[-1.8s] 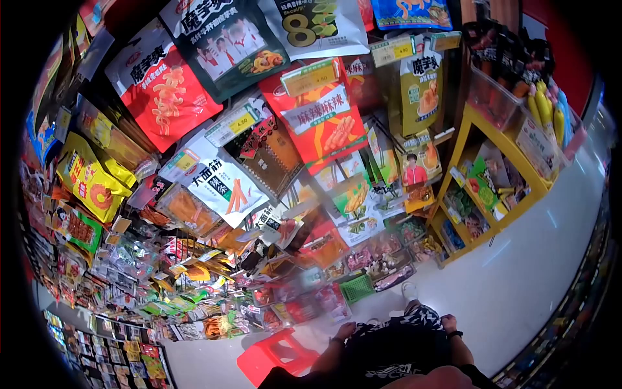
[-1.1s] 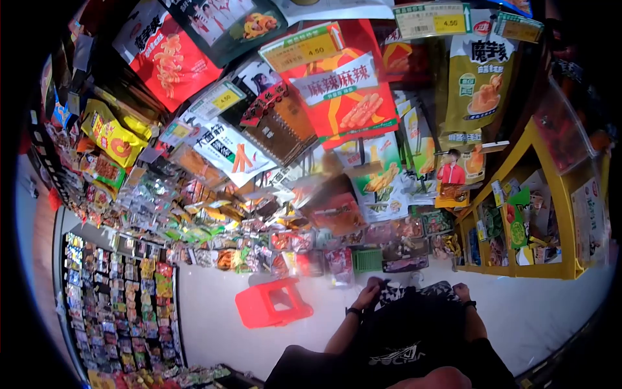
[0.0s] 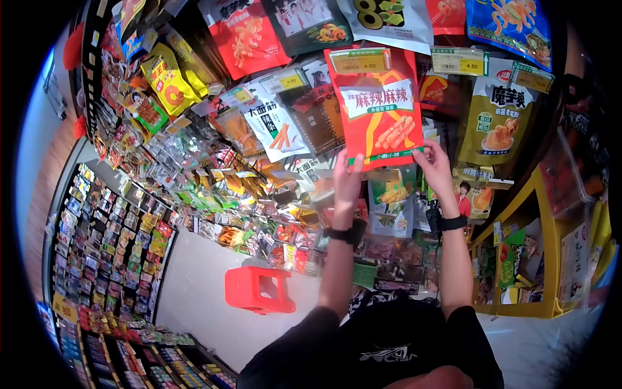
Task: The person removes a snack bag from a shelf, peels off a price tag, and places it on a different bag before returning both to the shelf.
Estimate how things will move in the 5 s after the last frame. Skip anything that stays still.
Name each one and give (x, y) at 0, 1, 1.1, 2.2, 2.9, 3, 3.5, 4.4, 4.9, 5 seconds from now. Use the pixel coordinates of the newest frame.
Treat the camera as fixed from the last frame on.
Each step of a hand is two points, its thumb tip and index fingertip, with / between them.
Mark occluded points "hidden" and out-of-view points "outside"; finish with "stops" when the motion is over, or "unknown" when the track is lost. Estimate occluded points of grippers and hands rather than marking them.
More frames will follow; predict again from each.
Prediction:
red snack bag with yellow alien: (377, 107) (381, 131) (382, 134) (387, 164) (391, 196) (391, 198) (399, 191) (396, 198) (397, 187) (397, 186)
left hand: (361, 154)/(358, 146) (352, 199)/(356, 187) (349, 199)/(353, 187) (350, 209)/(353, 203) (354, 216)/(354, 213) (354, 219)/(355, 214) (363, 226)/(366, 216) (355, 244)/(358, 224) (350, 245)/(361, 225) (352, 244)/(362, 228)
right hand: (415, 154)/(419, 143) (443, 197)/(451, 174) (442, 201)/(451, 176) (438, 217)/(450, 203) (442, 218)/(449, 212) (440, 217)/(451, 214) (449, 223)/(463, 220) (475, 233)/(460, 196) (457, 236)/(459, 195) (456, 236)/(460, 195)

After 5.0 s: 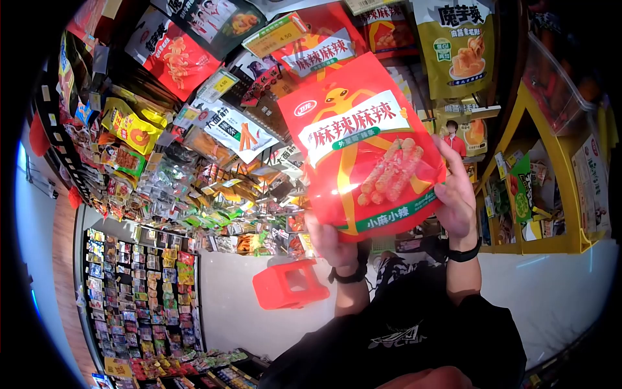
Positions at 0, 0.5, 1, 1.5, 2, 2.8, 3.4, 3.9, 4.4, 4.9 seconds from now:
red snack bag with yellow alien: (362, 148) (358, 145) (372, 119) (380, 119) (386, 131) (353, 165) (300, 309) (307, 365) (284, 369) (291, 365)
left hand: (323, 226)/(330, 205) (337, 230)/(332, 202) (346, 204)/(341, 178) (357, 197)/(350, 172) (366, 197)/(359, 179) (345, 242)/(337, 222) (281, 341)/(275, 320) (287, 380)/(287, 368) (284, 376)/(276, 362) (291, 374)/(285, 357)
right hand: (438, 186)/(433, 137) (430, 197)/(433, 138) (437, 177)/(451, 127) (455, 164)/(454, 126) (454, 174)/(454, 132) (413, 230)/(447, 168) (317, 334)/(328, 313) (316, 379)/(320, 359) (290, 380)/(285, 363) (294, 374)/(291, 359)

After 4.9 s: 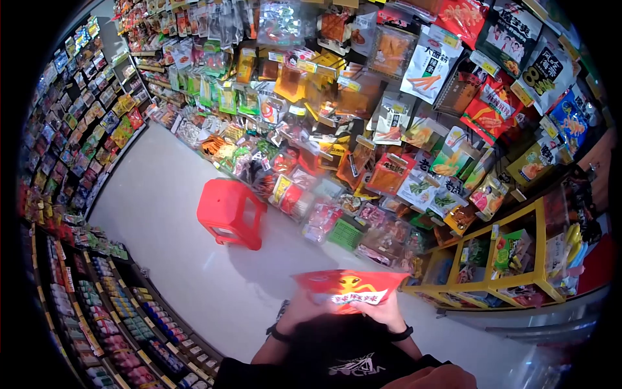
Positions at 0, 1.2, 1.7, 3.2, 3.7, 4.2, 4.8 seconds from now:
red snack bag with yellow alien: (350, 291) (346, 284) (354, 288) (355, 282) (352, 286) (342, 290) (335, 286)
left hand: (337, 306)/(332, 280) (331, 297)/(327, 291) (337, 296)/(335, 291) (334, 299)/(332, 291) (333, 300)/(331, 291) (325, 305)/(323, 298) (321, 303)/(321, 297)
right hand: (353, 304)/(360, 281) (351, 298)/(353, 285) (357, 303)/(362, 288) (359, 303)/(366, 285) (358, 300)/(366, 288) (349, 307)/(356, 290) (343, 303)/(345, 288)

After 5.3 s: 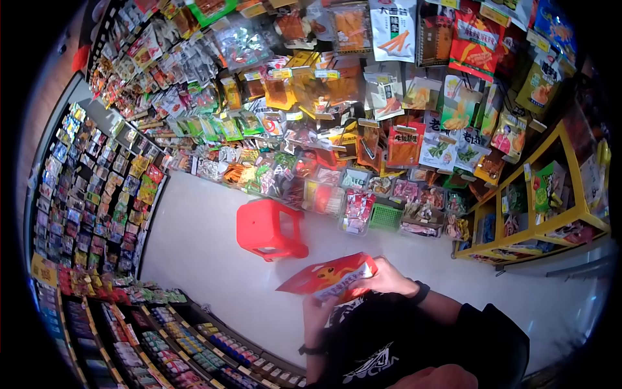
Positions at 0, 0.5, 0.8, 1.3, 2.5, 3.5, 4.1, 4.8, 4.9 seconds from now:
red snack bag with yellow alien: (332, 278) (385, 260) (403, 236) (446, 180) (436, 170) (386, 187) (378, 186) (375, 183) (377, 177)
white and yellow 4.00 price tag: hidden hidden hidden hidden hidden (379, 69) (380, 70) (411, 110) (400, 115)
left hand: (335, 298)/(332, 289) (377, 278)/(377, 276) (395, 257)/(391, 254) (442, 200)/(434, 196) (437, 189)/(430, 187) (387, 203)/(380, 203) (377, 202)/(372, 201) (375, 200)/(371, 197) (379, 194)/(373, 191)
right hand: (355, 283)/(351, 270) (398, 273)/(398, 259) (421, 249)/(418, 237) (462, 184)/(460, 175) (454, 173)/(447, 163) (419, 75)/(419, 66) (399, 70)/(399, 69) (417, 98)/(418, 94) (420, 110)/(414, 105)

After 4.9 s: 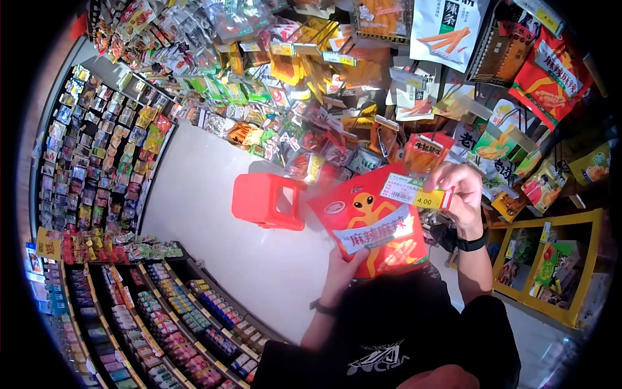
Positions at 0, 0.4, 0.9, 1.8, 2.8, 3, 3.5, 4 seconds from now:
red snack bag with yellow alien: (371, 224) (368, 233) (338, 237) (312, 241) (392, 189) (387, 185) (374, 179) (378, 176)
white and yellow 4.00 price tag: (416, 193) (392, 202) (356, 207) (351, 209) (505, 123) (506, 113) (536, 127) (500, 112)
left hand: (365, 249)/(362, 239) (362, 257)/(360, 245) (330, 260)/(331, 251) (304, 263)/(304, 254) (385, 208)/(382, 203) (382, 206)/(379, 201) (370, 200)/(368, 195) (373, 199)/(370, 194)
right hand: (447, 202)/(442, 184) (415, 209)/(417, 185) (375, 215)/(381, 171) (361, 214)/(368, 180) (513, 134)/(515, 126) (516, 123)/(515, 113) (543, 138)/(546, 129) (513, 121)/(514, 114)

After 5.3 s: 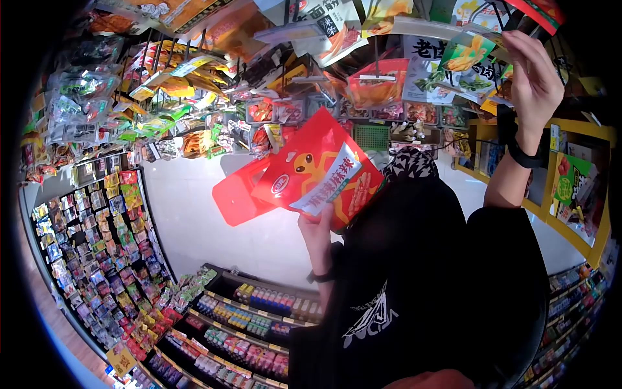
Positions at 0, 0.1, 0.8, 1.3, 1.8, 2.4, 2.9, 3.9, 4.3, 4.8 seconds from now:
white and yellow 4.00 price tag: (488, 36) (485, 35) (481, 34) (477, 30) (470, 32) (457, 37) (470, 33) (466, 36) (462, 34) (454, 35)
right hand: (512, 45)/(509, 35) (512, 47)/(509, 37) (510, 45)/(505, 33) (506, 45)/(500, 33) (502, 44)/(495, 30) (473, 42)/(467, 26) (493, 47)/(484, 26) (493, 48)/(489, 34) (496, 46)/(491, 34) (503, 48)/(491, 32)

